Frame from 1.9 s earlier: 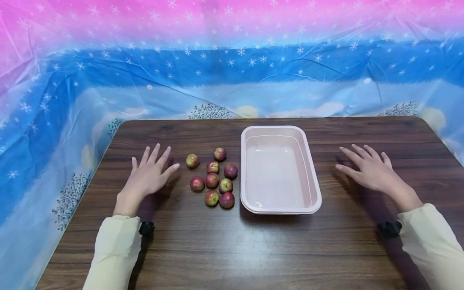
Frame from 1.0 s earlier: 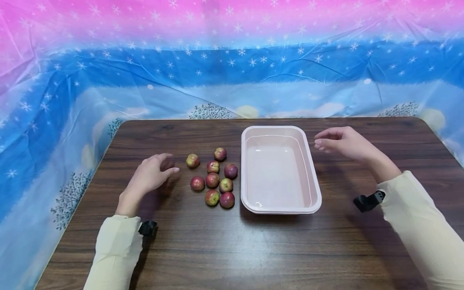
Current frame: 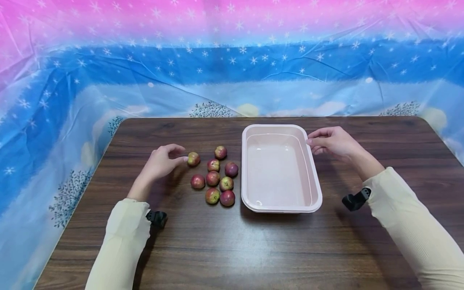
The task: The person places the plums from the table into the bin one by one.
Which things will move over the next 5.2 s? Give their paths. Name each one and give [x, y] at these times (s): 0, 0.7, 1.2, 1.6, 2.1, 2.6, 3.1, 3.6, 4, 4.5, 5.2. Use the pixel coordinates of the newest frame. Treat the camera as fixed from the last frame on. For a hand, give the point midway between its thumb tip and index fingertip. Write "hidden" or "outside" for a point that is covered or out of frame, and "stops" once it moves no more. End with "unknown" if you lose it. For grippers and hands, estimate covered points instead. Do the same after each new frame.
yellow-red plum: [194, 160] [194, 159] [193, 160] [194, 160] [193, 158] [192, 149] [196, 137] [208, 124] [229, 123] [248, 137] [289, 193]
left hand: [185, 153] [190, 155] [191, 156] [191, 156] [190, 155] [189, 148] [193, 137] [205, 124] [225, 123] [243, 136] [241, 135]

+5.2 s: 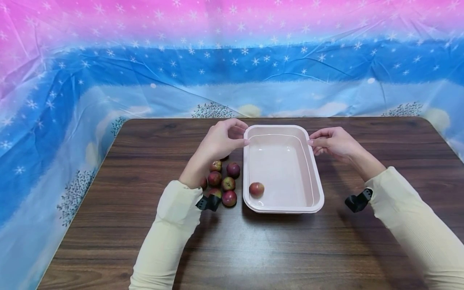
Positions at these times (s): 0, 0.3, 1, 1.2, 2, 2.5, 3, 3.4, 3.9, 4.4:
left hand: [243, 136] [237, 135] [218, 138] [215, 140] [202, 156] [199, 167] [198, 172] stops

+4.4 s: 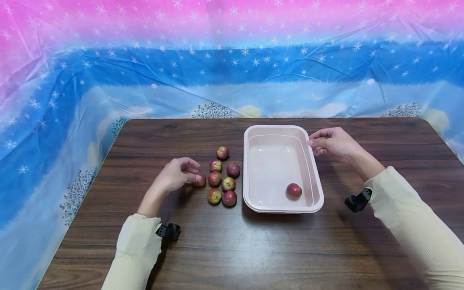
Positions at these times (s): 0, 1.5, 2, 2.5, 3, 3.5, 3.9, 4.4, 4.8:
red plum: [199, 180] [210, 145] [224, 136] [242, 138] [252, 145] [289, 168] stops
left hand: [197, 171] [208, 138] [222, 130] [238, 132] [248, 137] [247, 137] [239, 137] [230, 140] [222, 144]

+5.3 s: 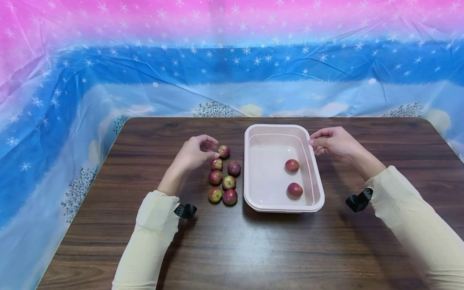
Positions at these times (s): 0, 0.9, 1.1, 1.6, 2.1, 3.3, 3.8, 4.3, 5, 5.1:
red plum with yellow patch: [217, 164] [216, 165] [216, 165] [217, 165] [217, 165] [210, 151] [214, 143] [225, 135] [248, 139] [250, 140]
left hand: [214, 149] [214, 159] [214, 160] [214, 160] [214, 160] [207, 147] [211, 139] [222, 132] [243, 135] [246, 136]

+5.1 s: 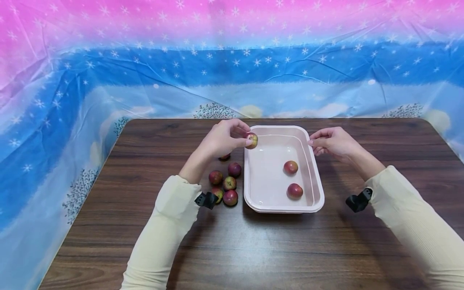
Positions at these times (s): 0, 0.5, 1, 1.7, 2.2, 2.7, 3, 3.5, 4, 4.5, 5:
red plum with yellow patch: [251, 141] [256, 194] stops
left hand: [246, 137] [250, 138] [242, 137] [229, 141] [220, 147] [215, 158] [212, 163] [212, 168] stops

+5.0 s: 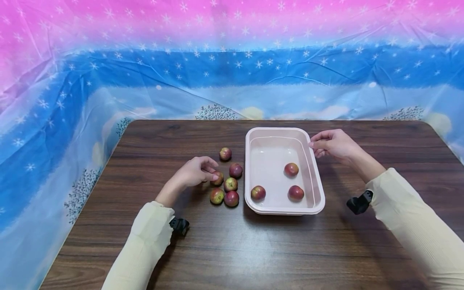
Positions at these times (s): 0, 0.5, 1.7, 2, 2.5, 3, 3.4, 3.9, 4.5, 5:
red-orange plum: [217, 179] [215, 170] [221, 145] [227, 141] [239, 141] [252, 147] [256, 149] [282, 201] stops
left hand: [214, 171] [212, 162] [217, 139] [223, 136] [234, 137] [246, 142] [250, 144] [246, 140] [237, 142] [229, 148]

